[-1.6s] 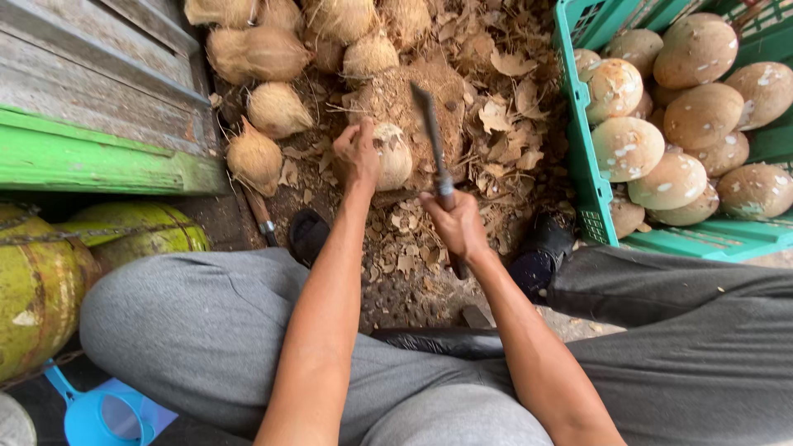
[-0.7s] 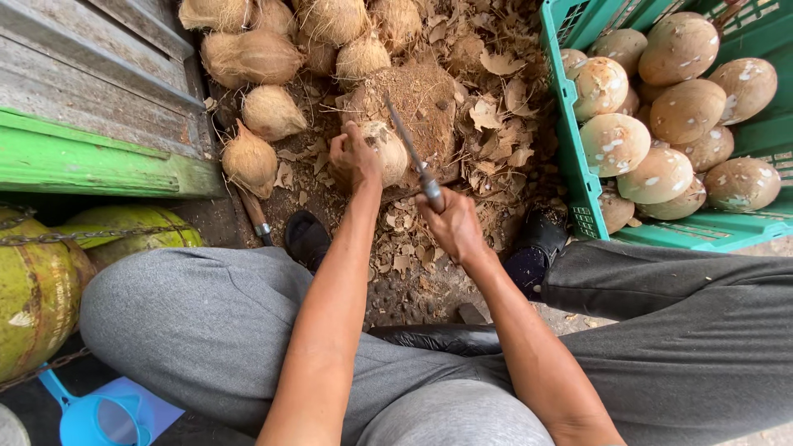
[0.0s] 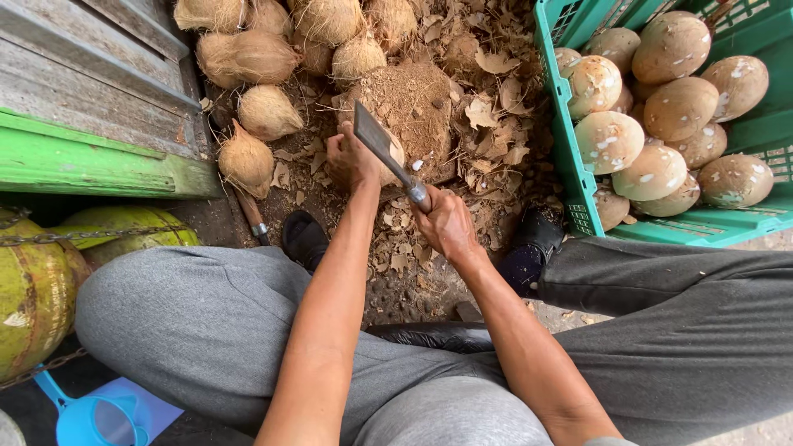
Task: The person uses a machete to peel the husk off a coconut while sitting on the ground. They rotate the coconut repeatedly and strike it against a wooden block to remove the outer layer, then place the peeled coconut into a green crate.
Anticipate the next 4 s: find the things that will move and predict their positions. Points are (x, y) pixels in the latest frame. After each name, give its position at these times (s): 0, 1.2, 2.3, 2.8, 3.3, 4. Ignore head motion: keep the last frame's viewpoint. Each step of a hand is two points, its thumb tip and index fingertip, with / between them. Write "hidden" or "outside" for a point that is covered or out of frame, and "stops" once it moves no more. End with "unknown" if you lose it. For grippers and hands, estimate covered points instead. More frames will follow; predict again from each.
machete with wooden handle: (406, 181) (436, 175) (424, 175) (416, 173) (438, 169) (450, 134)
left hand: (339, 124)/(351, 142) (374, 115)/(361, 121) (365, 111)/(355, 117) (360, 112)/(353, 122) (380, 116)/(368, 122) (377, 114)/(371, 119)
right hand: (418, 197)/(421, 209) (419, 193)/(434, 207) (410, 191)/(429, 208) (408, 201)/(423, 215) (422, 195)/(426, 206) (427, 173)/(437, 190)

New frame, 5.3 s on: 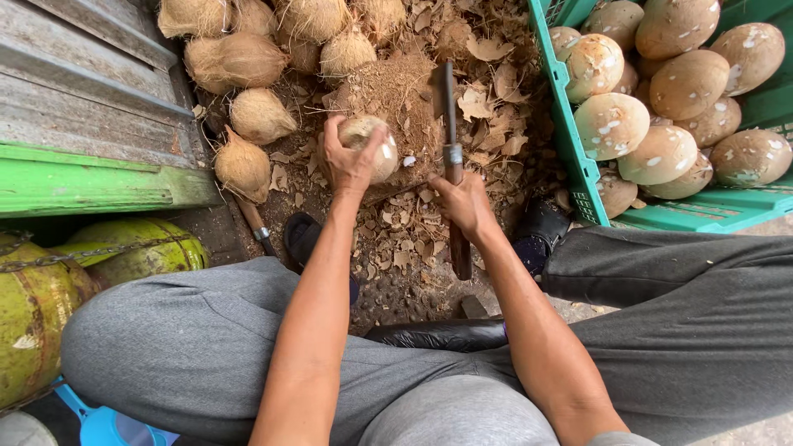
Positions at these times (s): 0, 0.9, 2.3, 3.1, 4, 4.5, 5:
round pale brown coconut: (367, 149) (368, 150) (372, 149) (332, 148) (380, 154) stops
machete with wooden handle: (454, 157) (422, 183) (424, 180) (421, 187) (454, 146) (445, 154) (428, 172)
left hand: (379, 131)/(348, 122) (367, 123)/(348, 118) (365, 128)/(356, 129) (313, 126)/(291, 146) (359, 129)/(368, 142) (365, 129)/(372, 139) (369, 123)/(374, 133)
right hand: (434, 178)/(446, 192) (404, 199)/(412, 210) (418, 208)/(430, 207) (415, 213)/(422, 219) (436, 176)/(447, 197) (420, 181)/(436, 204) (407, 185)/(422, 206)

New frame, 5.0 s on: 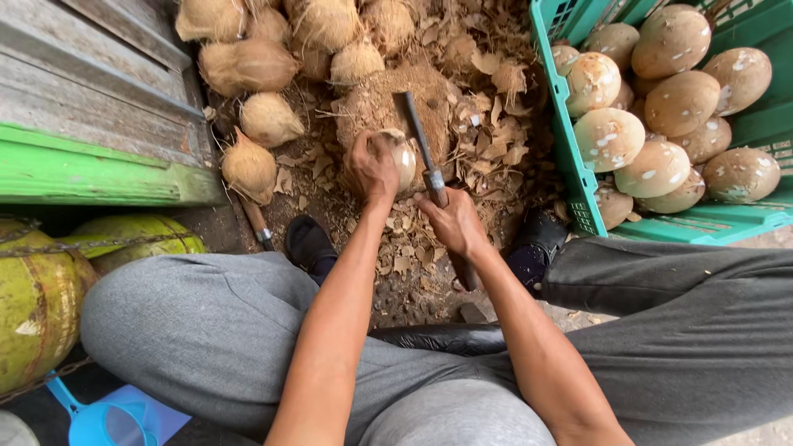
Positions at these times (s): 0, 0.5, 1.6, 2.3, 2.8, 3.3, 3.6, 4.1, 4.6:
machete with wooden handle: (434, 180) (435, 162) (428, 176) (440, 173) (456, 150) (429, 183) (442, 171) (437, 188) (429, 183)

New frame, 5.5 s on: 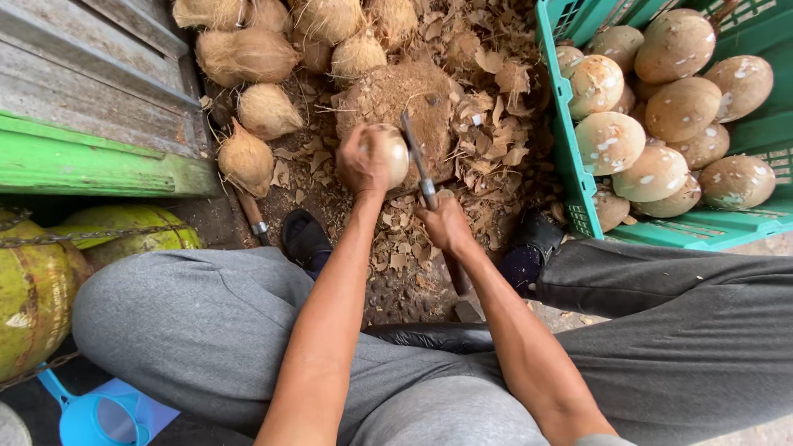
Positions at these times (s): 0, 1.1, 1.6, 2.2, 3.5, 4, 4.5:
machete with wooden handle: (428, 188) (470, 148) (432, 185) (433, 196) (473, 157) (444, 179) (435, 178)
right hand: (419, 202)/(426, 216) (431, 178)/(441, 200) (423, 213)/(433, 222) (419, 224)/(428, 229) (452, 181)/(464, 193) (425, 195)/(436, 212) (425, 193)/(430, 208)

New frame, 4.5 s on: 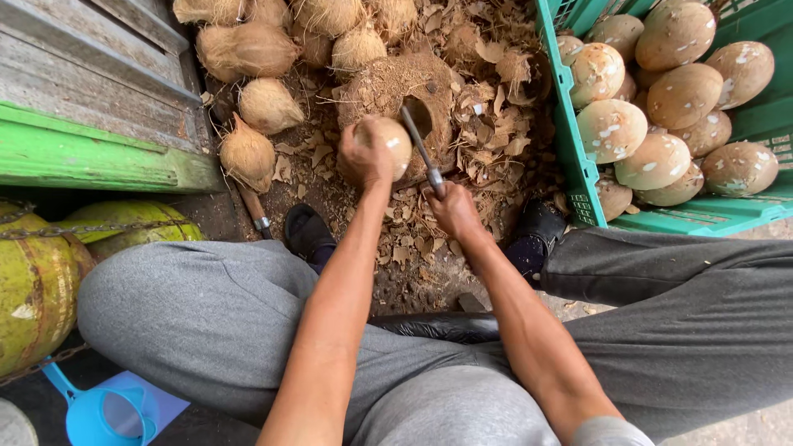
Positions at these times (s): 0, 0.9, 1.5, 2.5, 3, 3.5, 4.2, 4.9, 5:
machete with wooden handle: (434, 176) (440, 163) (436, 183) (465, 154) (442, 178) (439, 171) (441, 169) (430, 170) (441, 162)
right hand: (424, 190)/(429, 205) (426, 189)/(441, 209) (423, 203)/(439, 217) (439, 178)/(449, 198) (430, 199)/(439, 209) (425, 188)/(438, 206) (421, 181)/(429, 202) (415, 190)/(423, 207) (421, 181)/(433, 201)

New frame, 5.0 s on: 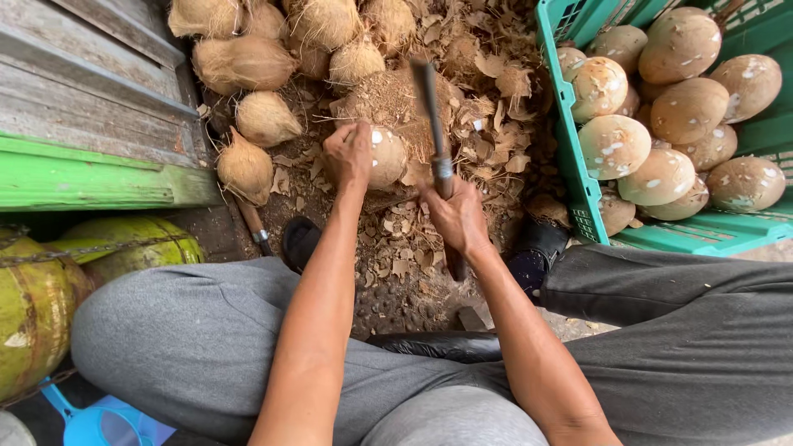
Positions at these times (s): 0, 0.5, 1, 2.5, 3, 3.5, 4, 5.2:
machete with wooden handle: (442, 164) (448, 168) (450, 179) (455, 174) (440, 182) (443, 193) (433, 180) (429, 185)
left hand: (361, 118)/(367, 134) (366, 114)/(368, 135) (368, 128)/(361, 136) (397, 150)/(378, 138) (381, 123)/(385, 138) (376, 127)/(380, 139) (380, 122)/(383, 135) (376, 118)/(361, 137)
right hand: (422, 183)/(434, 203) (431, 190)/(443, 209) (430, 193)/(440, 211) (440, 193)/(448, 208) (430, 196)/(446, 216) (435, 204)/(446, 222) (424, 192)/(437, 213) (418, 203)/(434, 221)

